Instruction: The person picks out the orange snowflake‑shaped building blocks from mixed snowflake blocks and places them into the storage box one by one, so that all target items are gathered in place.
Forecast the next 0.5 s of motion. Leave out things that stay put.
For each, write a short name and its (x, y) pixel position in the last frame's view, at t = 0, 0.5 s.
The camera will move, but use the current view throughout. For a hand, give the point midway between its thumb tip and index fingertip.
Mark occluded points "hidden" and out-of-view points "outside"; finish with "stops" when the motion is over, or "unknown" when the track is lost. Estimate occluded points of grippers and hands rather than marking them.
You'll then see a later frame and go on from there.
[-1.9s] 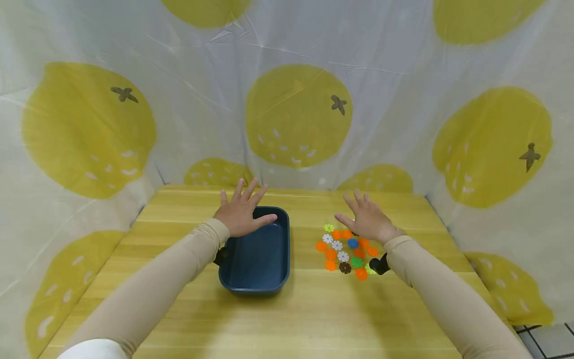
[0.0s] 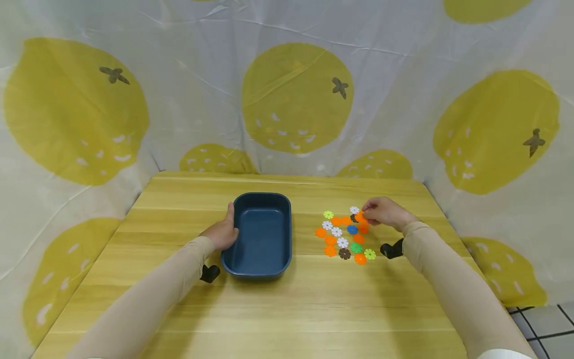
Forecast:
orange snowflake block: (360, 217) (253, 223)
right hand: (355, 216) (256, 214)

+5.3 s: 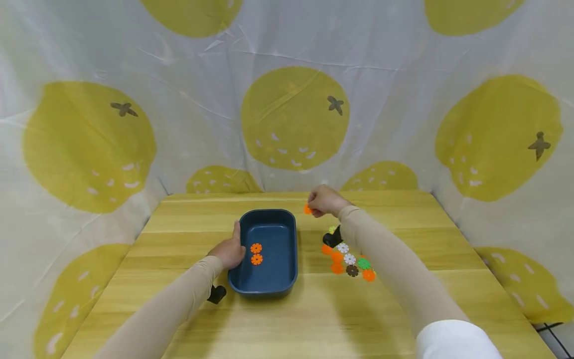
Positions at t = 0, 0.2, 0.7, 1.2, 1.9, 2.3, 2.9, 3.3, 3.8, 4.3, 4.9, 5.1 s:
orange snowflake block: (308, 209) (274, 221) (266, 238) stops
orange snowflake block: (342, 236) (342, 236) (342, 236) (342, 236) (341, 235) (313, 216) (271, 256) stops
orange snowflake block: (352, 235) (352, 235) (352, 235) (352, 235) (352, 235) (352, 235) (352, 235) (352, 235) (352, 235) (351, 235) (341, 225) (312, 216)
right hand: (304, 209) (272, 219) (261, 231) (328, 218) (336, 239) (304, 217) (262, 252) (283, 226) (349, 236) (349, 238) (334, 223) (306, 215)

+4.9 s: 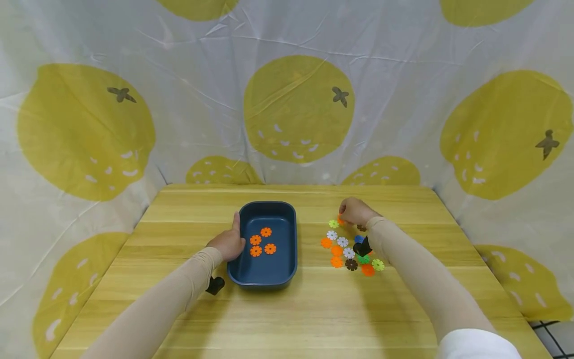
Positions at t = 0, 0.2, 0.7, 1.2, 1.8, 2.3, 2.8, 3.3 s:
orange snowflake block: (342, 219) (313, 210) (273, 238) stops
orange snowflake block: (326, 242) (326, 242) (326, 242) (326, 242) (326, 242) (322, 237) (292, 206) (253, 230)
right hand: (335, 218) (308, 209) (265, 231) (300, 216) (323, 246) (324, 239) (289, 207) (251, 224)

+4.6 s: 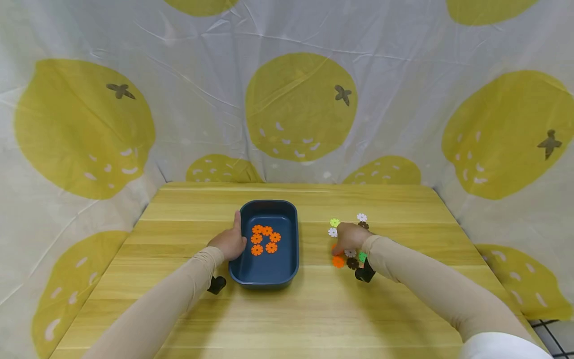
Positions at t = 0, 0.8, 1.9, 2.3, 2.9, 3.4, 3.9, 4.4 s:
orange snowflake block: (337, 250) (297, 217) (258, 270) stops
orange snowflake block: hidden hidden hidden (370, 249) (368, 246) (305, 218) (274, 260) (274, 262)
right hand: (332, 254) (292, 218) (296, 226) (365, 247) (363, 242) (297, 216) (266, 256) (289, 232)

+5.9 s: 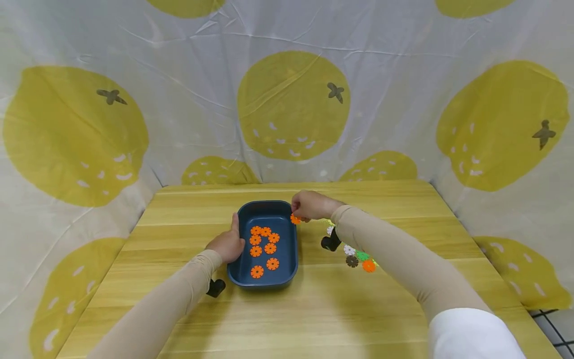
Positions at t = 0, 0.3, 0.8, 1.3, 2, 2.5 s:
orange snowflake block: (296, 218) (272, 217) (265, 225) stops
orange snowflake block: (369, 265) (369, 265) (369, 265) (369, 265) (366, 263) (326, 227)
right hand: (290, 217) (267, 214) (259, 219) (329, 232) (363, 265) (315, 228)

